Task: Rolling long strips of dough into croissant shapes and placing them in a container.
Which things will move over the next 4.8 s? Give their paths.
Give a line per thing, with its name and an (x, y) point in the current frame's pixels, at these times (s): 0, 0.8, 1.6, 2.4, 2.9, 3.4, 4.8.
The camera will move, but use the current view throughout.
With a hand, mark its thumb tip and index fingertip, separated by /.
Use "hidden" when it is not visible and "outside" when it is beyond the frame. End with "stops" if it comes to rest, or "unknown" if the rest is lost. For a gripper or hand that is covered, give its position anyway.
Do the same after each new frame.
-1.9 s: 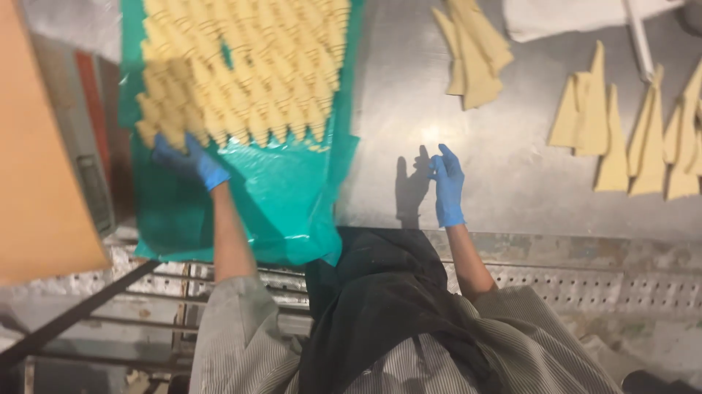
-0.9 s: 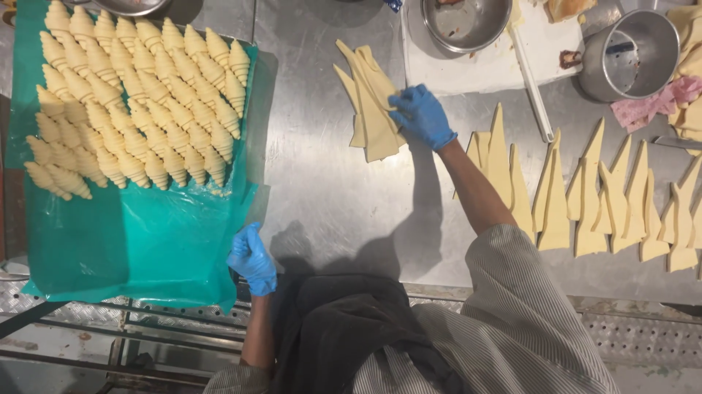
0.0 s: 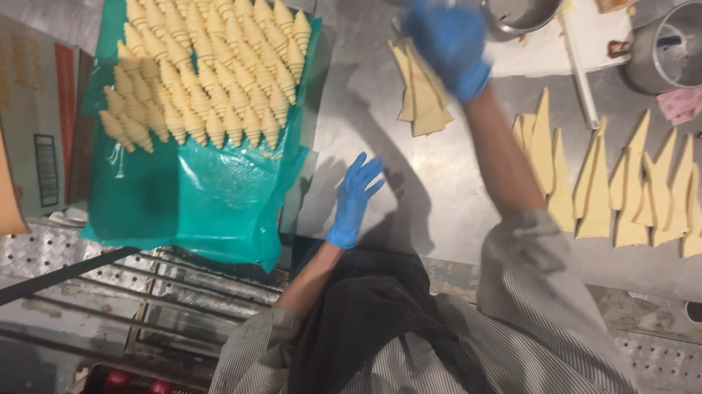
triangular croissant dough piece: hidden (352, 182) (355, 172) (361, 143) (364, 154) (364, 154) (351, 157)
left hand: (354, 176)/(365, 159) (341, 200)/(344, 188) (376, 229)/(360, 193) (374, 224)/(360, 188) (362, 219)/(339, 182) (360, 242)/(341, 191) (358, 241)/(344, 193)
right hand: (403, 59)/(398, 48) (353, 144)/(339, 146) (354, 131)/(345, 136) (363, 12)/(360, 24) (383, 72)/(386, 59) (364, 222)/(381, 198) (344, 220)/(350, 193)

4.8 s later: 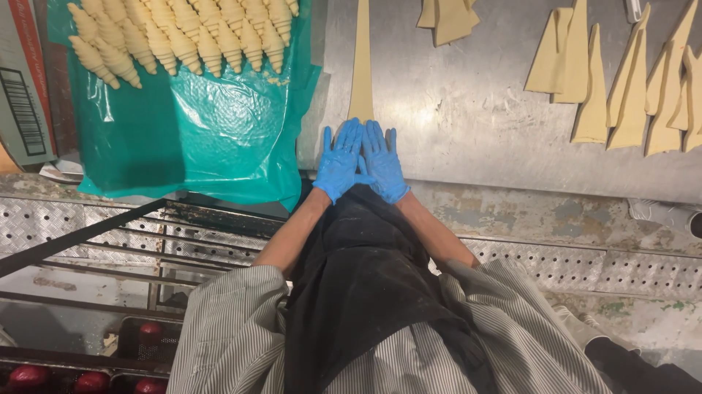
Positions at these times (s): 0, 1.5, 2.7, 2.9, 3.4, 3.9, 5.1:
triangular croissant dough piece: (361, 88) (361, 87) (359, 82) (358, 82) (360, 79) (361, 85) (392, 132)
left hand: (376, 183)/(358, 128) (352, 133)/(354, 123) (352, 133)/(355, 119) (352, 132)/(355, 118) (353, 126)/(356, 111) (359, 103)/(365, 72) (364, 142)/(375, 119)
right hand: (359, 159)/(365, 128) (363, 140)/(364, 128) (359, 134)/(359, 116) (359, 132)/(360, 117) (361, 126)/(361, 109) (363, 107)/(380, 66) (377, 156)/(356, 81)

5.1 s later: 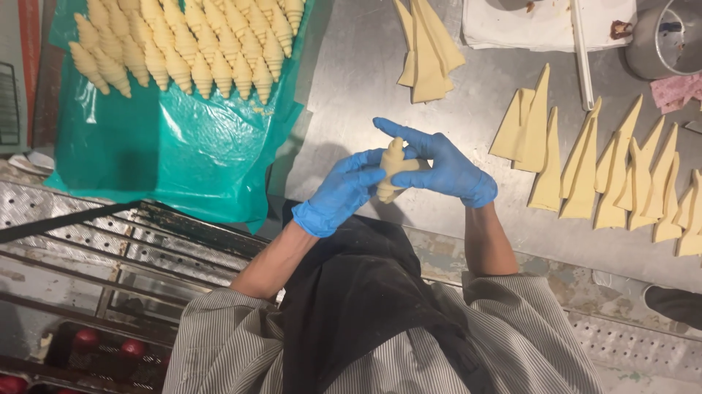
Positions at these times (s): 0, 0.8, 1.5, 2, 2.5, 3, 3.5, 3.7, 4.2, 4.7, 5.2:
triangular croissant dough piece: (393, 169) (393, 142) (403, 158) (415, 181) (436, 176) (450, 164) (455, 161) (453, 164) (438, 166) (438, 161) (441, 161)
left hand: (378, 172)/(387, 153) (376, 142)/(391, 126) (388, 165)/(399, 139) (401, 188)/(414, 161) (421, 185)/(432, 156) (443, 181)/(447, 149) (442, 176)/(448, 148) (438, 175)/(446, 147) (426, 178)/(431, 148) (423, 173)/(432, 147) (425, 172)/(435, 144)
right hand: (392, 184)/(381, 120) (397, 161)/(389, 82) (410, 176)/(411, 93) (422, 204)/(428, 118) (445, 200)/(448, 118) (462, 186)/(457, 109) (468, 179)/(466, 102) (466, 179)/(464, 103) (451, 178)/(448, 103) (452, 176)/(449, 101) (460, 173)/(462, 97)

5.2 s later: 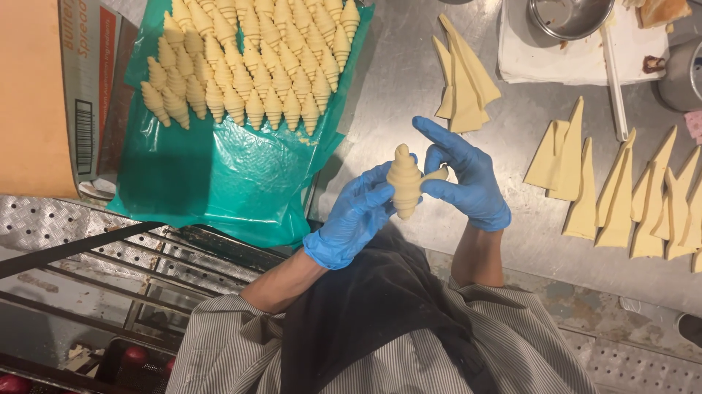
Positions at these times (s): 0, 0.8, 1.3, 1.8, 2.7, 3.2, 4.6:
triangular croissant dough piece: (404, 181) (405, 180) (408, 181) (396, 180) (203, 120) (196, 105) (185, 111)
flat dough triangle: (478, 74) (478, 74) (478, 74) (478, 74) (478, 74) (478, 74) (475, 45)
left hand: (389, 191)/(402, 165) (392, 192)/(402, 162) (394, 192)/(407, 162) (392, 196)/(395, 159) (216, 124)/(201, 120) (205, 108)/(180, 104) (441, 152)/(439, 143)
right hand: (417, 192)/(419, 123) (421, 192)/(426, 125) (425, 182)/(435, 124) (414, 183)/(418, 127) (339, 152)/(336, 132) (396, 164)/(397, 149) (495, 69)/(498, 68)

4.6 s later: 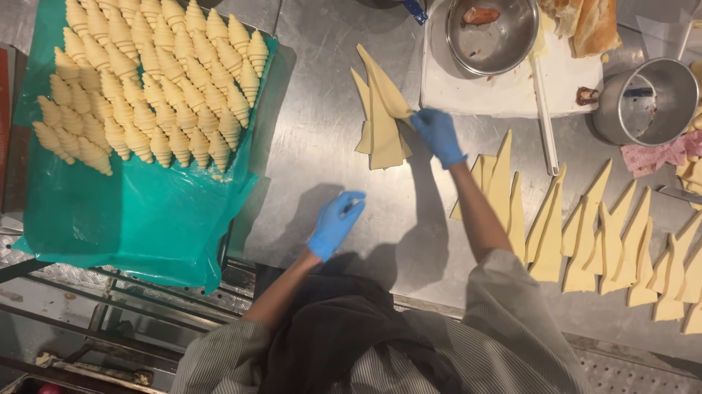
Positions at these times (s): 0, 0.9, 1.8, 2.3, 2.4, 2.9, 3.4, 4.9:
triangular croissant dough piece: (393, 101) (351, 185) (284, 189) (267, 216) (269, 219) (293, 202) (306, 206) (301, 178)
flat dough triangle: (389, 93) (355, 187) (347, 167) (374, 96) (380, 81) (356, 132) stops
left hand: (361, 204)/(360, 194) (350, 185)/(347, 183) (252, 199)/(264, 188) (249, 218)/(250, 206) (252, 223)/(253, 211) (265, 221)/(273, 209) (287, 236)/(292, 228) (327, 267)/(309, 229)
right hand: (414, 114)/(418, 112) (353, 186)/(356, 177) (376, 156)/(368, 151) unknown

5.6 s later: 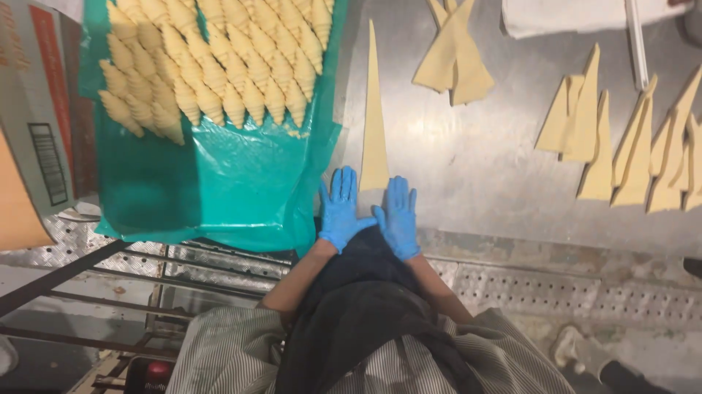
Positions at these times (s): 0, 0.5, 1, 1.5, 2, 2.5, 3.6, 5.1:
triangular croissant dough piece: (374, 131) (366, 136) (359, 135) (357, 129) (355, 129) (358, 121) (359, 135) (384, 165)
left hand: (377, 217)/(350, 171) (373, 246)/(364, 194) (368, 238)/(358, 184) (374, 229)/(356, 177) (373, 210)/(357, 171) (370, 203)/(357, 166) (357, 170)/(360, 155) (376, 174)/(381, 145)
right hand: (376, 202)/(393, 177) (365, 222)/(371, 192) (357, 213)/(365, 184) (357, 202)/(361, 173) (358, 198)/(361, 169) (359, 193)/(362, 165) (363, 172)/(361, 156) (389, 187)/(376, 127)

